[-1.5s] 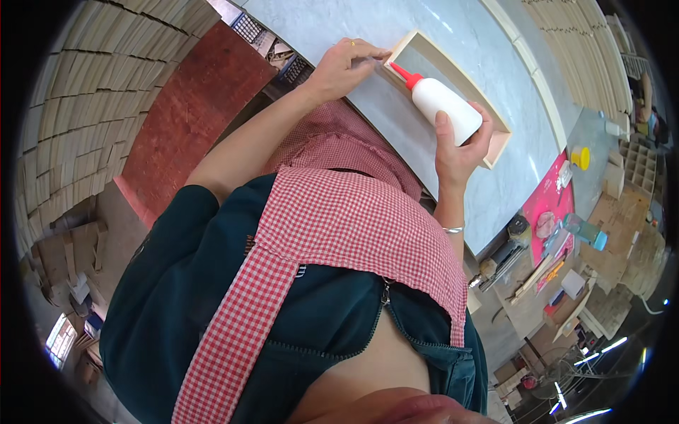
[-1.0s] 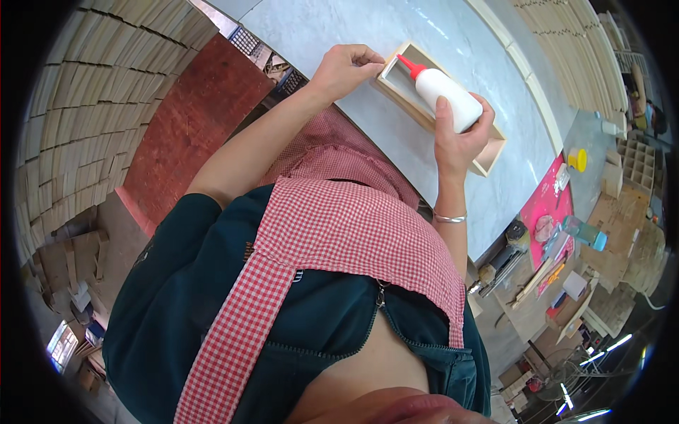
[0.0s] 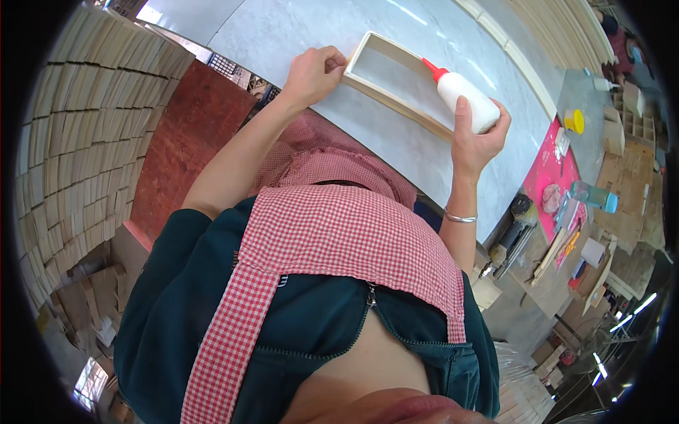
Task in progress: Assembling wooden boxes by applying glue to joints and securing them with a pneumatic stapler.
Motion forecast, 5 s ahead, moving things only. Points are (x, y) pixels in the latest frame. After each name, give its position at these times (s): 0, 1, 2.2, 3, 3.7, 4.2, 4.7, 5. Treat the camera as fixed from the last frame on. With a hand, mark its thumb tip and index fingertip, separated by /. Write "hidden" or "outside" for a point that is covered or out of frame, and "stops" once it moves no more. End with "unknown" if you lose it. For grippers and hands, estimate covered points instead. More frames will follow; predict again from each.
white glue bottle with red nozzle: (464, 100) hidden (407, 110) (470, 166) (507, 198) (559, 169) stops
left hand: (339, 72)/(341, 68) (333, 68)/(335, 63) (341, 70)/(342, 63) (336, 70)/(341, 60) (324, 66)/(331, 56) (311, 67)/(315, 62) (296, 38)/(292, 44) (302, 35)/(295, 43)

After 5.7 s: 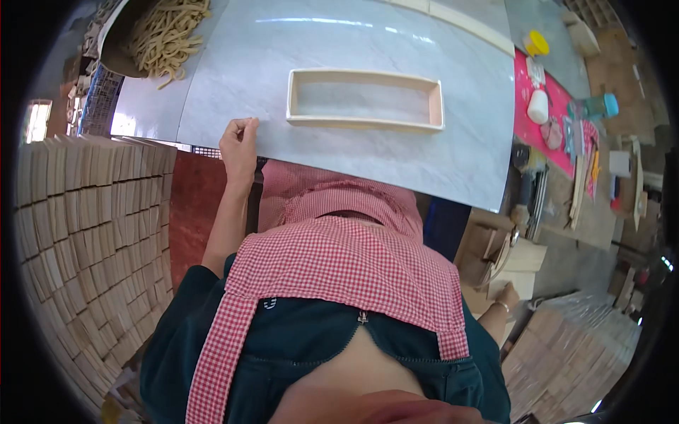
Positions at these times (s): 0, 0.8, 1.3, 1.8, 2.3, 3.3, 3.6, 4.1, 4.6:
thin wooden panel: (509, 297) (424, 123) (327, 100) (354, 93) (350, 94) (367, 99) (378, 98) (361, 98) (365, 102)
left hand: (248, 119)/(253, 133) (230, 133)/(236, 134) (264, 119)/(274, 113) (297, 120)/(290, 110) (292, 122)/(287, 113) (281, 125)/(275, 116) (315, 114)/(302, 97) (410, 132)/(400, 107) (409, 130)/(398, 107)
right hand: (520, 271)/(512, 283) (460, 135)/(471, 111) (390, 132)/(378, 71) (410, 118)/(400, 68) (405, 118)/(394, 74) (445, 133)/(445, 134) (453, 110)/(452, 107) (431, 91)/(431, 92) (433, 112)/(433, 118)

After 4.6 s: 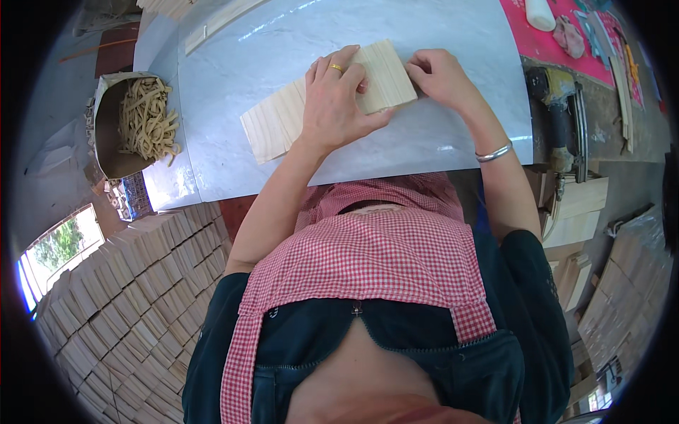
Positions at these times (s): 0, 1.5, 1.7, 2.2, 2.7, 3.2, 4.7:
thin wooden panel: (327, 102) (328, 98) (326, 99) (330, 96) (331, 93) (332, 95) (338, 94)
yellow pneumatic stapler: (557, 111) (557, 111) (557, 111) (570, 92) (485, 108) (481, 92) (438, 16)
left hand: (386, 109)/(359, 92) (391, 106)/(365, 88) (391, 101)/(366, 76) (409, 99)/(386, 64) (411, 96)/(388, 68) (411, 95)/(390, 66) (412, 92)/(393, 61)
right hand: (412, 71)/(416, 77) (424, 102)/(424, 101) (477, 98)/(486, 84) (561, 113)/(576, 110) (483, 143)/(497, 145) (472, 130)/(490, 136) (447, 51)/(484, 73)

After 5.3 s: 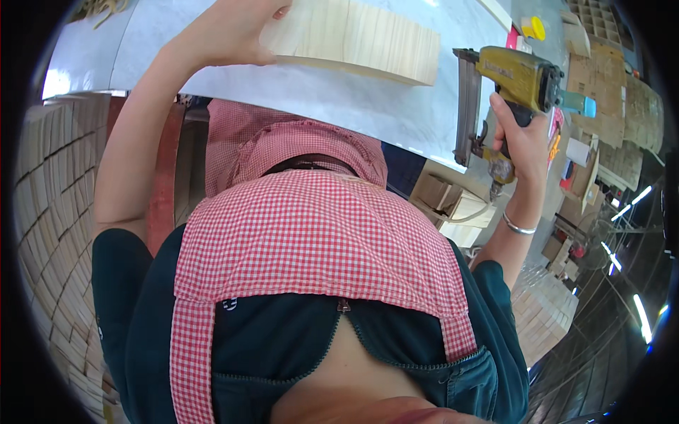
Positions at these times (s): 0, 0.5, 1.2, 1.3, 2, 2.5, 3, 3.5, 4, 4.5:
rectangular wooden box frame: (350, 66) (381, 67) (375, 68) (366, 62) (341, 49) (323, 46) (318, 44) (343, 43) (353, 44) (369, 51)
thin wooden panel: (352, 34) (389, 36) (380, 38) (373, 37) (365, 28) (355, 16) (347, 12) (357, 30) (361, 27) (383, 46)
yellow pneumatic stapler: (515, 83) (477, 95) (476, 93) (470, 89) (395, 79) (381, 48) (373, 28) outside outside (469, 12)
left hand: (283, 59)/(281, 24) (330, 62)/(327, 31) (321, 68)/(321, 31) (305, 67)/(304, 31) (315, 69)/(316, 22) (321, 70)/outside (322, 66)/outside (324, 52)/outside (332, 52)/(306, 1) (370, 64)/(383, 28)
right hand: (491, 97)/(493, 115) (457, 118)/(462, 122) (447, 116)/(454, 123) (442, 114)/(451, 121) (375, 121)/(393, 110) (367, 92)/(387, 91) (367, 73)/(390, 74) (377, 24)/(407, 34) (423, 27)/(444, 38) (458, 43)/(470, 54)

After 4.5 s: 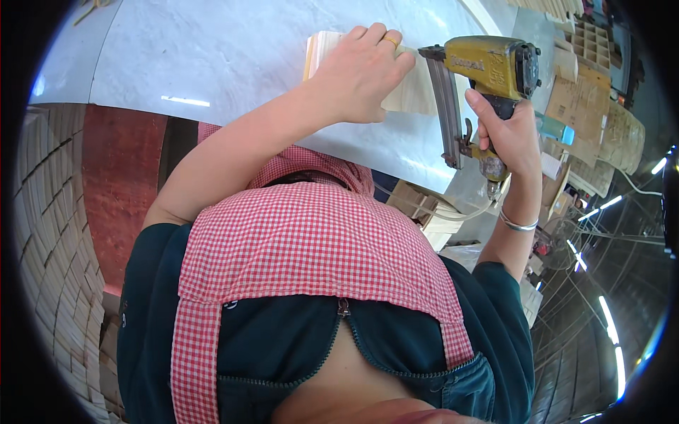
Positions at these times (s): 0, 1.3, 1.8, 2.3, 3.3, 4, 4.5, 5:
rectangular wooden box frame: (373, 78) (410, 72) (225, 14) (207, 30) hidden hidden hidden hidden
thin wooden panel: (390, 78) (413, 49) (229, 9) (211, 30) hidden hidden hidden hidden
yellow pneumatic stapler: (488, 72) (505, 139) hidden hidden hidden hidden (484, 161) (484, 161)
notched foldable wooden strip: hidden (493, 5) (493, 5) (493, 5) (493, 5) (493, 5) (493, 5) outside
left hand: (374, 94)/(394, 61) (366, 68)/(363, 31) (251, 96)/(247, 55) (207, 103)/(199, 88) unknown
right hand: (468, 95)/(473, 103) (483, 155)/(494, 146) (477, 159)/(490, 152) (294, 57)/(296, 33) (262, 83)/(232, 64) (259, 84)/(231, 64) (234, 117)/(220, 86) (466, 12)/outside

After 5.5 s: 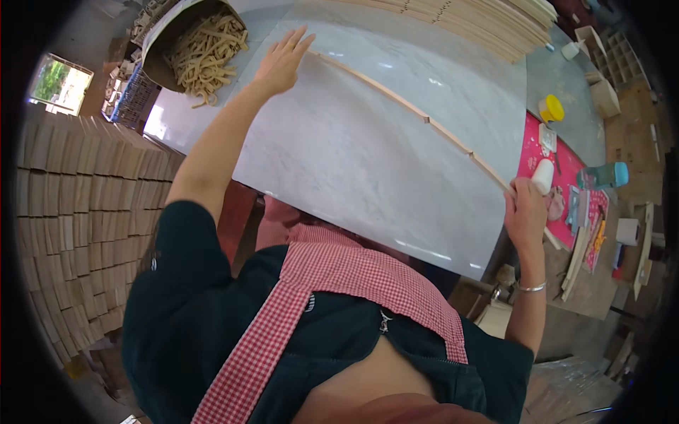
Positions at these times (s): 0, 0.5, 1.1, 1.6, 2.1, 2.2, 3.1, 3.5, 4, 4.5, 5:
notched foldable wooden strip: (426, 119) (396, 124) (363, 125) (326, 148) (322, 145) (318, 149) (290, 151) (273, 138) (286, 158) (298, 155) (315, 160)
tan rubber band: hidden hidden hidden hidden hidden hidden hidden hidden (226, 82) (303, 61) (299, 121)
left hand: (290, 62)/(307, 36) (267, 122)/(266, 117) (280, 138)/(279, 122) (299, 130)/(291, 116) (295, 145)/(283, 114) (294, 169)/(286, 126) (298, 173)/(288, 125) (309, 176)/(293, 129) (314, 187)/(305, 136) (309, 180)/(296, 127) (307, 181)/(287, 121)
right hand: (509, 196)/(513, 188) (478, 161)/(481, 155) (435, 186)/(427, 172) (349, 162)/(357, 156) (352, 156)/(358, 149) (349, 159)/(358, 153) (299, 177)/(284, 167) (303, 178)/(285, 169) (234, 98)/(231, 94) (310, 82)/(313, 84) (307, 123)/(312, 125)

